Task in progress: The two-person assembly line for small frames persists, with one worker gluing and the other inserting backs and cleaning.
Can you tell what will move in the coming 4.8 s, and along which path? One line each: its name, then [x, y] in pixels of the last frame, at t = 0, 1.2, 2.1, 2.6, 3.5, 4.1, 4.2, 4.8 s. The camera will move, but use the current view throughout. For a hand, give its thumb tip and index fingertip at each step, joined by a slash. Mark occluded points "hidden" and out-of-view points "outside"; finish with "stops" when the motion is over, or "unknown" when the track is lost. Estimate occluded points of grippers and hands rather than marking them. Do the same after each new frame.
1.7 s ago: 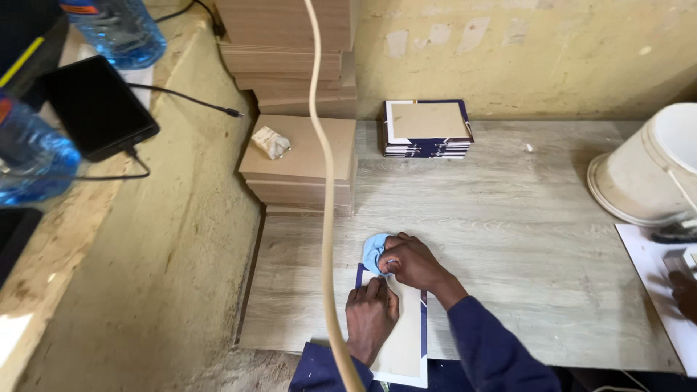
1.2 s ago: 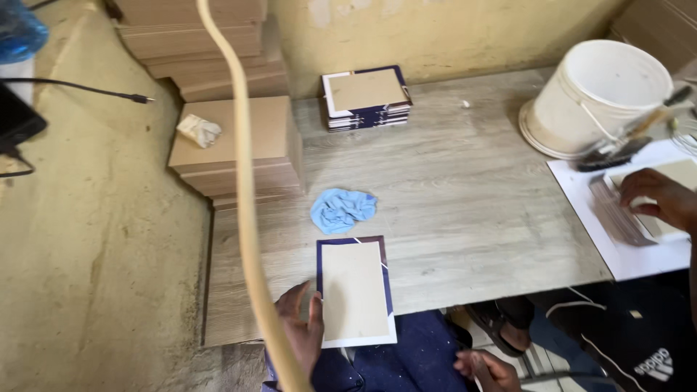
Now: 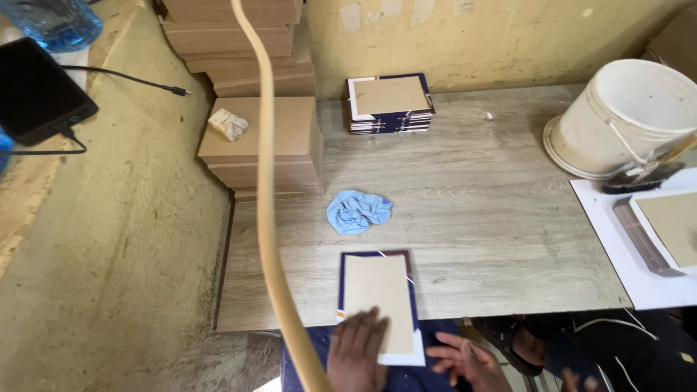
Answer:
board with navy printed cover: [379, 305] [390, 100] [387, 95] [387, 97] [411, 85] [463, 85] [463, 77] [462, 87]
left hand: [379, 360]/[387, 324] [352, 285]/[348, 276] [349, 284]/[347, 277] [349, 285]/[347, 277] [350, 283]/[350, 279] [397, 235]/[400, 237] [400, 245]/[402, 247] [389, 257]/[391, 259]
right hand: [466, 346]/[440, 343] [401, 135]/[380, 113] [394, 133]/[378, 108] [396, 127]/[378, 105] [429, 118]/[416, 101] [470, 107]/[465, 114] [472, 103]/[464, 103] [479, 114]/[475, 125]

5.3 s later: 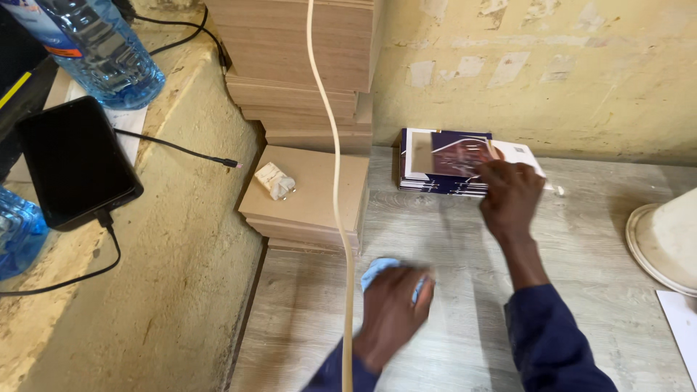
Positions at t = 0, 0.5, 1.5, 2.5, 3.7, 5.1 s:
board with navy printed cover: [485, 157] [452, 150] [448, 157] stops
left hand: [428, 286]/[431, 284] [438, 177]/[447, 159] [442, 181]/[454, 173] [428, 141]/[403, 157] outside outside
right hand: [499, 195]/[477, 175] [448, 180]/[443, 168] [485, 186]/[494, 184] [502, 152]/[475, 155] outside outside

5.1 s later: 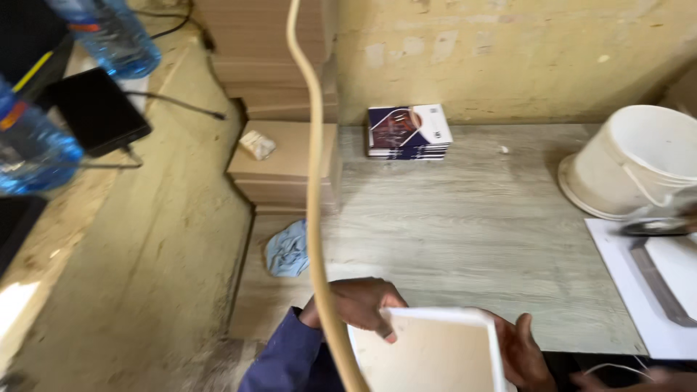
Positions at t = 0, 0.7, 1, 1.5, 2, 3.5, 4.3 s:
light blue cloth: [289, 249] [289, 249] [289, 249] [289, 249] [289, 249] [397, 252] [384, 187]
board with navy printed cover: [430, 352] [391, 339] [394, 296] [399, 295] [393, 297] [396, 301] [393, 306]
left hand: [396, 346]/[403, 336] [353, 319]/[348, 295] [354, 267]/[349, 258] [379, 289]/[376, 266] [381, 284]/[378, 262] [378, 289]/[375, 267] [425, 363]/[416, 358]
right hand: [526, 321]/[475, 327] [428, 319]/[423, 317] [421, 274]/[429, 260] [382, 283]/[385, 268] [385, 281]/[395, 268] [389, 276]/[392, 276] [416, 260]/[414, 257]

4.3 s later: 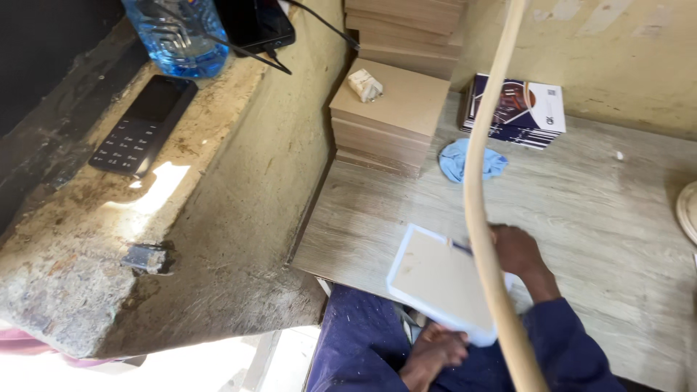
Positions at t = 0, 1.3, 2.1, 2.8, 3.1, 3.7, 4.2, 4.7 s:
light blue cloth: [468, 161] [468, 161] [468, 161] [445, 176] [494, 230] [409, 201] [456, 164] [456, 164]
board with navy printed cover: [449, 283] [449, 266] [448, 267] [456, 267] [452, 266] [452, 262] [438, 297] [455, 305]
left hand: [471, 346]/[459, 338] [431, 233]/[422, 224] [441, 250]/[443, 232] [437, 254]/[443, 230] [434, 256]/[441, 232] [443, 255]/[442, 239] [452, 335]/[435, 351] [426, 266]/[432, 276]
right hand: [485, 245]/[483, 242] [437, 250]/[454, 233] [447, 254]/[465, 240] [443, 194]/[442, 189] [493, 247]/[492, 253] [413, 219]/[413, 220] [466, 274]/[482, 287] [494, 272]/[482, 265]

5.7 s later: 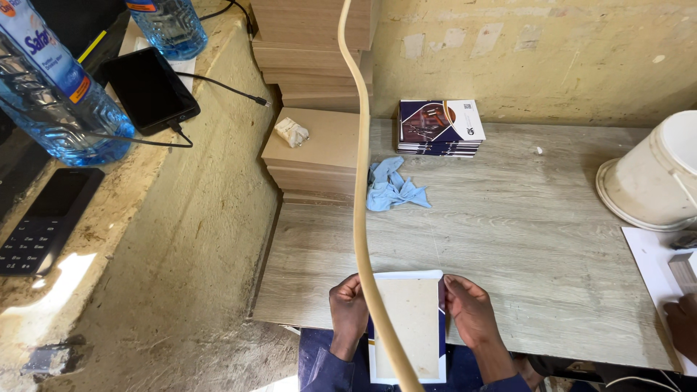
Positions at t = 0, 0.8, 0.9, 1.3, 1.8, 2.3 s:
board with navy printed cover: [407, 327] [412, 325] [412, 326] [412, 327] [400, 304] [401, 300]
left hand: [367, 292]/[379, 289] [374, 289]/[386, 290] [372, 287]/[385, 296] [380, 286]/[381, 287] [380, 255]/[383, 249] [392, 272]/[389, 247]
right hand: [449, 287]/[445, 282] [453, 280]/[448, 285] [455, 280]/[451, 286] [454, 283]/[452, 288] [437, 268]/[427, 257] [406, 275]/[415, 267]

